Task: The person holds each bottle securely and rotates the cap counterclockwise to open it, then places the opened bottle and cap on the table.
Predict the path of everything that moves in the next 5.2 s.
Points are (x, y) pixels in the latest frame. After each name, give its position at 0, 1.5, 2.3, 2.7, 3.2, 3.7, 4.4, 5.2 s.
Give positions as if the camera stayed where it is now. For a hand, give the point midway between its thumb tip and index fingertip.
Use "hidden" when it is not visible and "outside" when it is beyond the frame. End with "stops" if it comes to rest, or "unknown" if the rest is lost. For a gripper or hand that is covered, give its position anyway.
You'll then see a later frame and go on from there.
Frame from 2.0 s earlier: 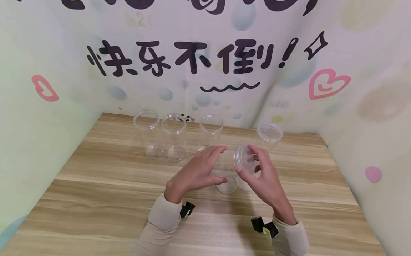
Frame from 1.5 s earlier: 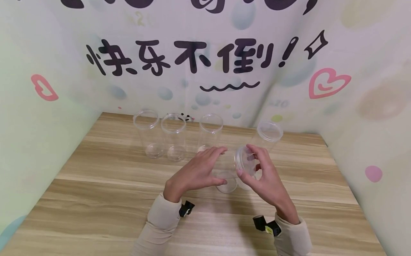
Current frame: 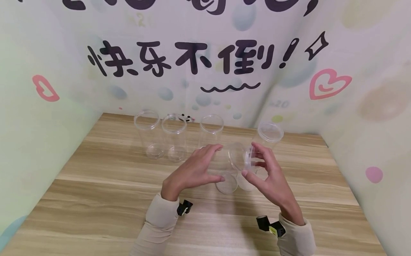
clear plastic cup: (218, 161) (204, 158) (196, 157) (192, 157) (188, 158) stops
clear round plastic lid: (250, 160) (255, 168) (261, 172) (261, 174) (262, 176) (262, 177) (264, 179) (265, 181)
left hand: (222, 162) (206, 159) (196, 156) (193, 157) (187, 158) (177, 167) (188, 192) (225, 167)
right hand: (246, 157) (249, 164) (255, 169) (257, 171) (259, 174) (259, 176) (261, 178) (261, 180)

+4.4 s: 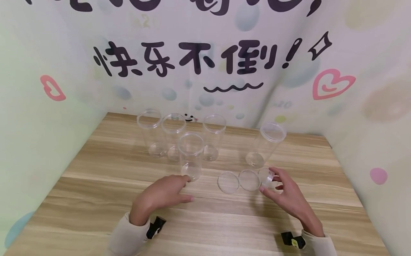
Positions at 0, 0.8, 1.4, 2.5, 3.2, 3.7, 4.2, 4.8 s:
clear round plastic lid: (266, 178) (267, 181) (268, 184) (264, 193) (264, 196) (259, 198) (258, 198) (256, 200)
clear plastic cup: (265, 146) (265, 146) (265, 146) (265, 146) (265, 146) (262, 145) (256, 141) (250, 140)
clear round plastic lid: (273, 132) (273, 132) (273, 132) (273, 132) (273, 132) (269, 131) (263, 128) (259, 127)
left hand: (191, 190) (228, 166) (242, 149) (259, 140) (265, 138) (263, 138) (257, 134) (252, 134)
right hand: (263, 178) (264, 180) (264, 183) (260, 191) (261, 194) (260, 196) (259, 197) (256, 199)

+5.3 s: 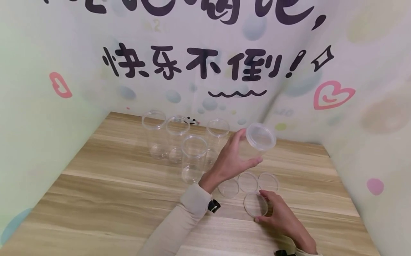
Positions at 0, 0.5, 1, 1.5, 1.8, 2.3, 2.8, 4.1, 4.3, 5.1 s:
clear plastic cup: (251, 149) (242, 156) (237, 159) (237, 164) (238, 166) (238, 168) hidden (234, 169) (233, 170) (236, 165)
clear round plastic lid: (261, 137) (251, 144) (248, 147) (253, 155) (256, 158) (256, 161) (256, 163) (252, 165) (251, 166) (252, 157)
left hand: (253, 144) (246, 151) (243, 154) (245, 160) (246, 162) (247, 164) unknown
right hand: (256, 205) (261, 197) (263, 170) (255, 160) (254, 158) (252, 159) (252, 161) (248, 165) (247, 167) (251, 158)

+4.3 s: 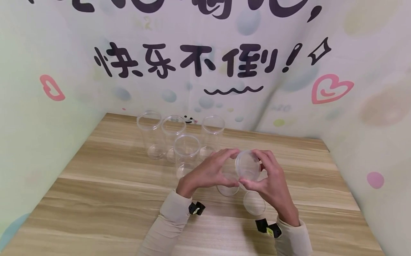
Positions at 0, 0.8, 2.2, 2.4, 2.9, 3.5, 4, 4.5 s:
clear plastic cup: (231, 169) (233, 164) (233, 167) (233, 167) (233, 166) (233, 166) (234, 164) (238, 163)
clear round plastic lid: (248, 165) (249, 155) (252, 161) (253, 161) (252, 161) (252, 161) (252, 157) (255, 156)
left hand: (239, 169) (241, 158) (243, 164) (243, 164) (243, 164) (243, 164) (244, 160) (245, 159)
right hand: (244, 166) (248, 156) (246, 156) (247, 157) (248, 158) (247, 158) (255, 155) (258, 153)

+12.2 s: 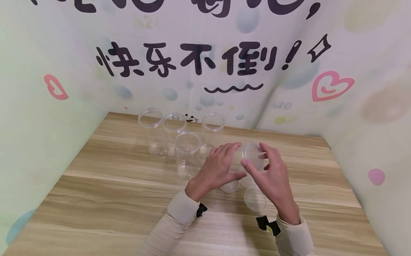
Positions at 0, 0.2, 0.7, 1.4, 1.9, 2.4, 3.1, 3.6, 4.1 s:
clear plastic cup: (235, 163) (234, 163) (234, 164) (234, 166) (234, 165) (230, 161) (224, 155) (220, 152) (216, 150)
clear round plastic lid: (253, 156) (253, 158) (253, 159) (255, 161) (256, 160) (259, 159) (261, 159) (264, 162) (267, 167)
right hand: (251, 153) (250, 154) (250, 155) (251, 157) (251, 157) (252, 157) (255, 155) (257, 156) (259, 161)

